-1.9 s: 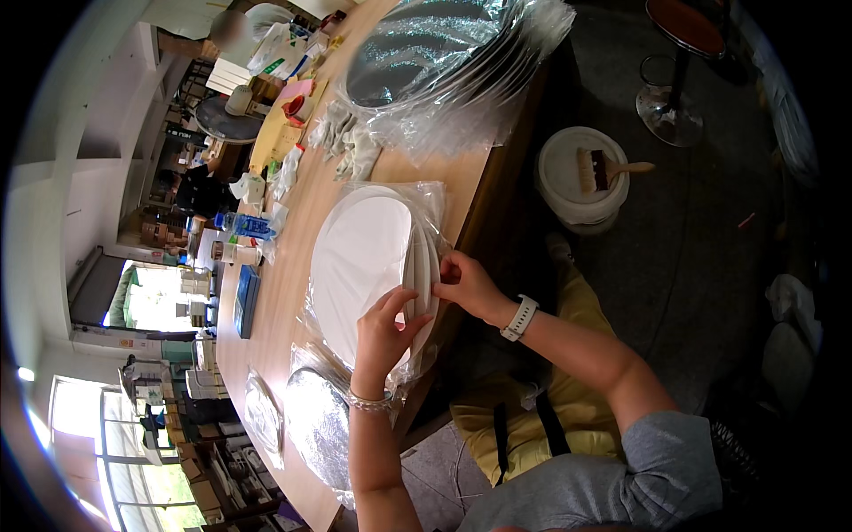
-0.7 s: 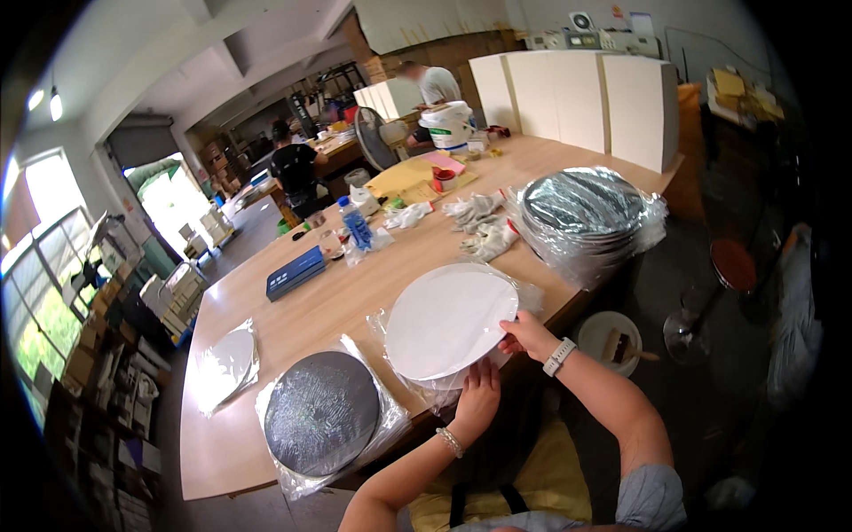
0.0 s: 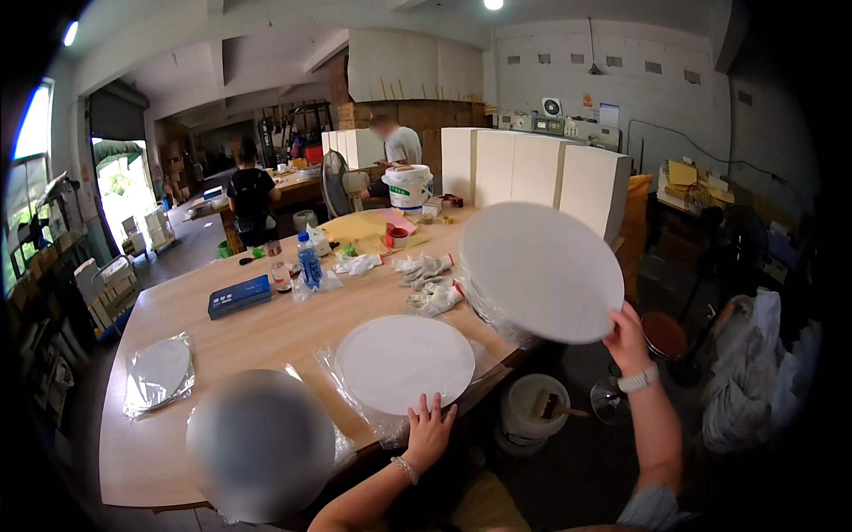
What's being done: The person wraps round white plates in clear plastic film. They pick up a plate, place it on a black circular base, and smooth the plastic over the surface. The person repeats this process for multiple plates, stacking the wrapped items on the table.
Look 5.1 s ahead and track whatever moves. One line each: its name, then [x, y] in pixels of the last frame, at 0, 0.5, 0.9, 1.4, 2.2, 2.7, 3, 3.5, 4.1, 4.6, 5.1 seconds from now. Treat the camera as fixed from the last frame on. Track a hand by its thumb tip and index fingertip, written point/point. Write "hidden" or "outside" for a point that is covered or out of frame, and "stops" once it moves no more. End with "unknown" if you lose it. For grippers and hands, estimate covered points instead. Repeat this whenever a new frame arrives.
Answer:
bunch of white round plates: [541, 271] [528, 287] stops
left hand: [442, 426]/[453, 405] [317, 482]/[315, 465] [286, 475]/[281, 473] [303, 507]/[300, 501] outside/[297, 527] [298, 502]/[285, 472] [301, 502]/[288, 474] [287, 496]/[280, 478] [307, 487]/[298, 473] [294, 486]/[292, 472] [304, 490]/[294, 474]
right hand: [612, 310]/[607, 303] [591, 306]/[583, 311] [312, 443]/[299, 436] [297, 458]/[285, 455] [289, 455]/[275, 442] [340, 480]/[335, 480] [351, 477]/[327, 466] [341, 491]/[340, 488] [325, 465]/[311, 449] [338, 474]/[325, 463] [338, 475]/[325, 462]

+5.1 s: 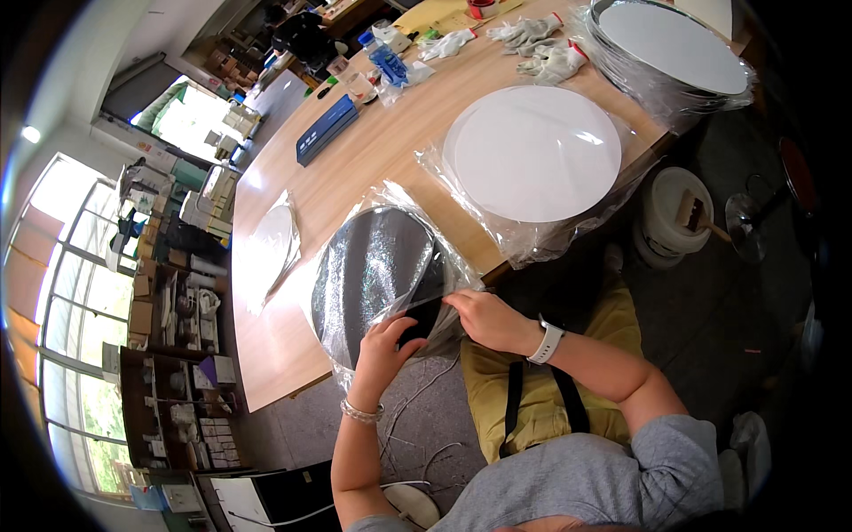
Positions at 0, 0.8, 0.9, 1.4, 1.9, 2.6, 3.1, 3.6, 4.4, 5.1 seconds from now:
left hand: [425, 341]/[413, 321] [421, 341]/[408, 321] [421, 342]/[408, 322] [403, 335]/[404, 315] [420, 343]/[406, 317] [421, 348]/[405, 318] [408, 333]/[406, 323] [413, 331]/[406, 315] stops

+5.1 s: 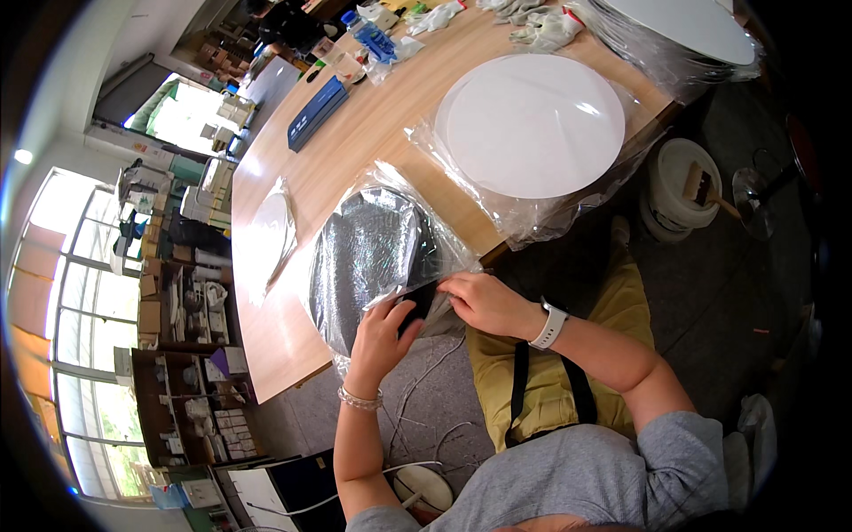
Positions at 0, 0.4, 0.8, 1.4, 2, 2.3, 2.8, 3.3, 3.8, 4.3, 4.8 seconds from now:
bunch of black round plates: [371, 270] [371, 270] [372, 270] [371, 269] [371, 269] [371, 269] [370, 269] [367, 275] [386, 337] [665, 186] [658, 277]
left hand: [412, 322]/[411, 302] [415, 325]/[408, 303] [417, 325]/[409, 308] [407, 323]/[409, 302] [416, 331]/[407, 309] [403, 323]/[411, 302] [411, 329]/[409, 306] [425, 333]/[420, 324] [431, 333]/[429, 316] [508, 228]/[509, 213] [535, 201]/[534, 189]

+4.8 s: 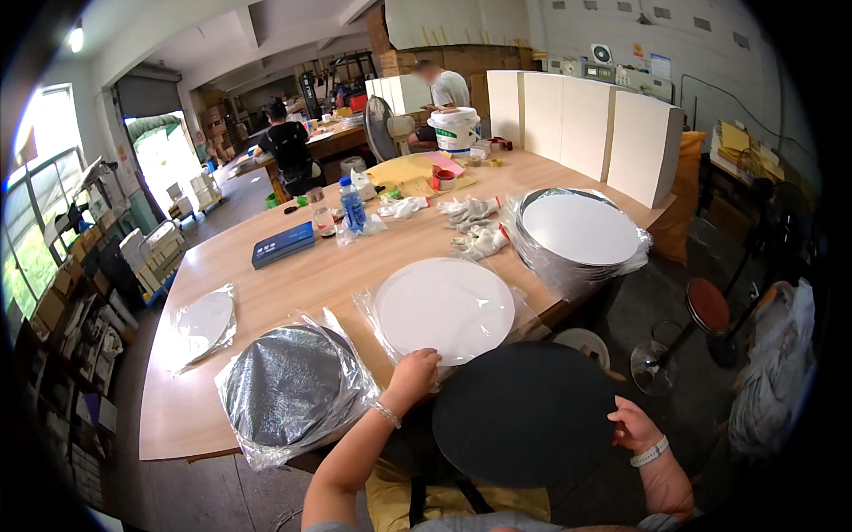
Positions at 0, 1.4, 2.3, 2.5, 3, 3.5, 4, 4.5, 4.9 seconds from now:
bunch of white round plates: [579, 229] [579, 229] [579, 229] [579, 229] [579, 229] [579, 229] [591, 229] [442, 341] [403, 456]
bunch of black round plates: [524, 414] [473, 360] [434, 320] [434, 320] [442, 326] stops
left hand: [437, 364]/[438, 356] [461, 397]/[464, 389] [427, 425]/[422, 406] [412, 420]/[408, 413] [403, 403]/[395, 409] [455, 407]/[442, 381] [290, 428]/[286, 415] [323, 466]/[325, 454] [295, 449]/[295, 431]
right hand: [612, 415]/[599, 405] [519, 406]/[525, 397] [540, 339]/[533, 312] [535, 331]/[535, 327] [521, 323]/[526, 325] [564, 305]/[559, 306] [631, 253]/[628, 253] [544, 341]/[533, 326] [491, 428]/[478, 423]

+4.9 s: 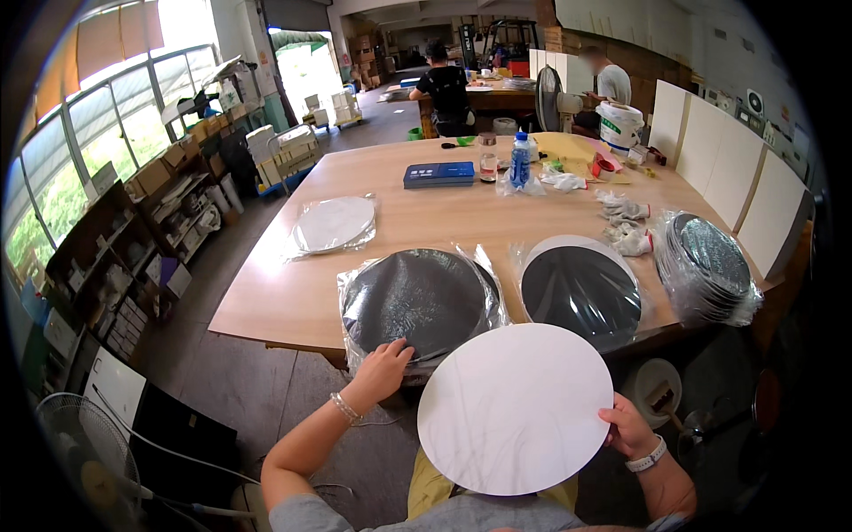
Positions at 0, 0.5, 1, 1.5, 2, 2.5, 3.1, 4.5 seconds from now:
bunch of white round plates: [515, 408] [512, 417] [504, 418] [490, 398] [483, 395] [471, 391] [414, 318] hidden
left hand: [400, 368]/[409, 350] [393, 361]/[411, 348] [396, 354]/[413, 338] [378, 383]/[368, 372] [402, 398]/[408, 395] [455, 401]/[457, 396] [441, 395]/[452, 396] [367, 390]/[353, 351]
right hand: [602, 408]/[590, 401] [601, 417]/[589, 411] [595, 419]/[583, 413] [566, 424]/[561, 416] [556, 430]/[552, 423] [541, 434]/[539, 427] [436, 371]/[423, 371] [514, 317]/[495, 305]

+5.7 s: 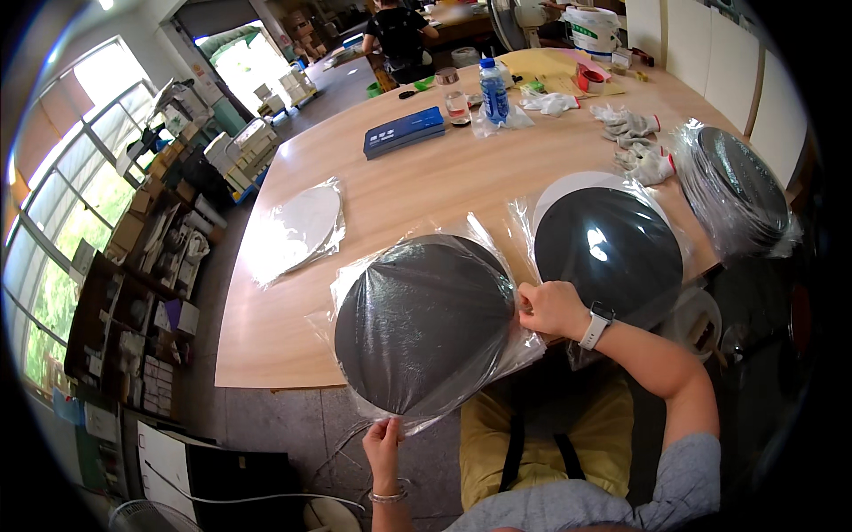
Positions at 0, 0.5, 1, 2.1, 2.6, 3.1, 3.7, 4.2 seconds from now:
bunch of black round plates: [608, 255] [608, 255] [608, 255] [615, 296] [745, 147] [732, 171] [745, 178] [745, 178]
clear plastic bag of black plates: [425, 326] [445, 372] [519, 307] [614, 293] [744, 145] [732, 170] [745, 177] [745, 177]
clear plastic bag of white plates: [608, 250] [608, 250] [608, 250] [613, 299] [744, 151] [732, 175] [745, 182] [745, 182]
left hand: [392, 419]/[394, 429] [366, 461]/[372, 450] [435, 418]/[437, 401] [582, 385]/[585, 389] [522, 406]/[524, 403] [585, 345]/[587, 334] [594, 303]/[580, 298] [597, 296]/[604, 282]
right hand: [525, 311]/[532, 308] [545, 393]/[553, 391] [627, 322]/[622, 311] [666, 327]/[659, 321] [789, 212]/[786, 207] [772, 203]/[769, 222] [622, 281]/[616, 274] [612, 291]/[612, 286]

